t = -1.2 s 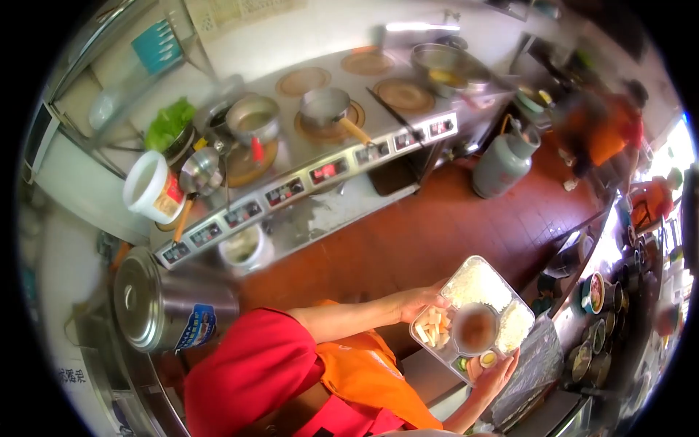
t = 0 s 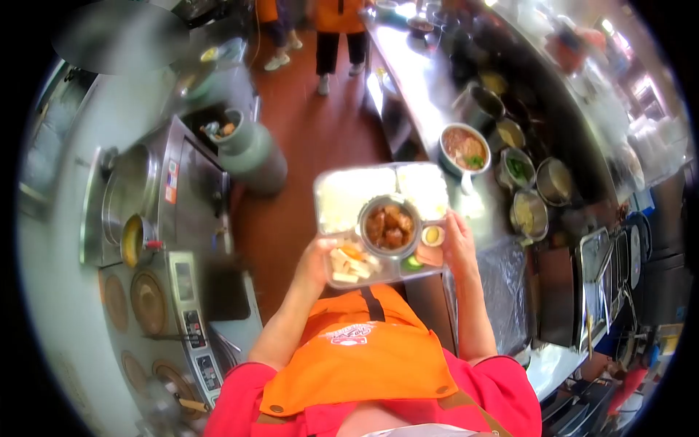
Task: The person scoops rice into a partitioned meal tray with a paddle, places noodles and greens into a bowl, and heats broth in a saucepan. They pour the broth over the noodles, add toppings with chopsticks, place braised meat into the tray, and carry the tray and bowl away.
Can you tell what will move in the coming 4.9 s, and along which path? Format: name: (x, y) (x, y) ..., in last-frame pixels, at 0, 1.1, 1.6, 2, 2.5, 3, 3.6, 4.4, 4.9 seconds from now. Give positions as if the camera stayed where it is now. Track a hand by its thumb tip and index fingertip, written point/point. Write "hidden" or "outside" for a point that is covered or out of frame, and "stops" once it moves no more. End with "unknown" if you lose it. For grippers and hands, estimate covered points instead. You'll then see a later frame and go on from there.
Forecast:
clear partitioned meal tray with rice, meat and sides: (383, 223) (382, 98) (386, 98) (384, 106) (390, 114) (364, 98) (266, 78) (262, 27) outside
white-handled bowl of noodle soup: (464, 149) (464, 149) (464, 149) (462, 155) (462, 156) (435, 122) (331, 84) (291, 27) (328, 3)
left hand: (331, 245)/(350, 232) (339, 94)/(361, 101) (333, 99)/(347, 108) (332, 97)/(346, 104) (334, 113)/(348, 116) (313, 114)/(332, 110) (230, 97)/(244, 95) (238, 31)/(247, 37) outside
right hand: (450, 216)/(440, 209) (440, 105)/(439, 105) (448, 109)/(444, 112) (468, 176)/(465, 184) (457, 177)/(458, 180) (440, 145)/(442, 149) (334, 93)/(336, 96) (292, 26)/(292, 32) (321, 2)/(321, 5)

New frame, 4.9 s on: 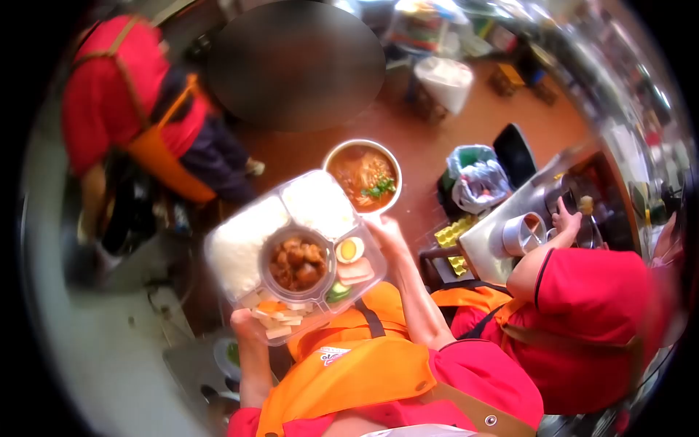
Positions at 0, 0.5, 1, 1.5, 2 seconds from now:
clear partitioned meal tray with rice, meat and sides: (295, 258) (392, 72) (459, 31) (521, 42) (561, 55)
white-handled bowl of noodle soup: (362, 177) (443, 101) (504, 84) (553, 90) (580, 102)
left hand: (243, 297)/(269, 265) (341, 68)/(363, 75) (430, 14)/(436, 22) (498, 22)/(504, 30) (546, 39)/(550, 46)
right hand: (366, 215)/(367, 221) (437, 116)/(435, 123) (494, 86)/(493, 90) (545, 87)/(544, 89) (574, 97)/(574, 98)

